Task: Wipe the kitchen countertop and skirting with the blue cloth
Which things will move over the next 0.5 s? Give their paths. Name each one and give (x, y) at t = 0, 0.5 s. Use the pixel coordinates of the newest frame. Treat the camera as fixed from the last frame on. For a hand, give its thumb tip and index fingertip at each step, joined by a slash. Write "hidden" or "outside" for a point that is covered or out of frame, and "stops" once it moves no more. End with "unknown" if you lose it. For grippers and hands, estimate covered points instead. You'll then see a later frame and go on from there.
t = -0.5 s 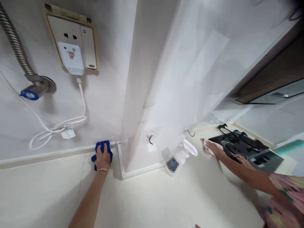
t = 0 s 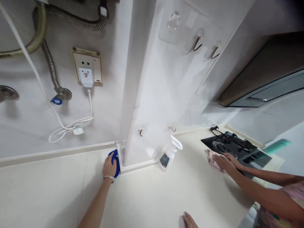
blue cloth: (114, 163) (115, 173)
left hand: (114, 160)/(114, 153) (117, 167)/(119, 159)

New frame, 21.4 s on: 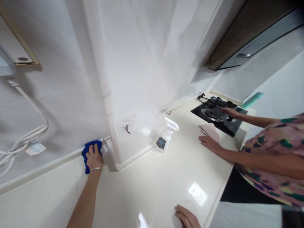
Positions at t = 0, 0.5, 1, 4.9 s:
blue cloth: (92, 155) (104, 186) (139, 223) (150, 162)
left hand: (98, 152)/(95, 144) (108, 192)/(108, 178) (130, 212)/(134, 204) outside

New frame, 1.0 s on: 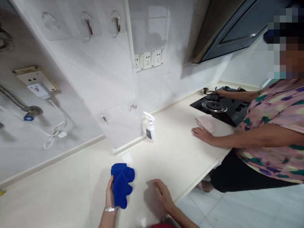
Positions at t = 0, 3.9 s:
blue cloth: (122, 184) (140, 149)
left hand: (115, 175)/(121, 173) (86, 204)/(75, 207)
right hand: (155, 188)/(152, 185) (140, 147)/(135, 143)

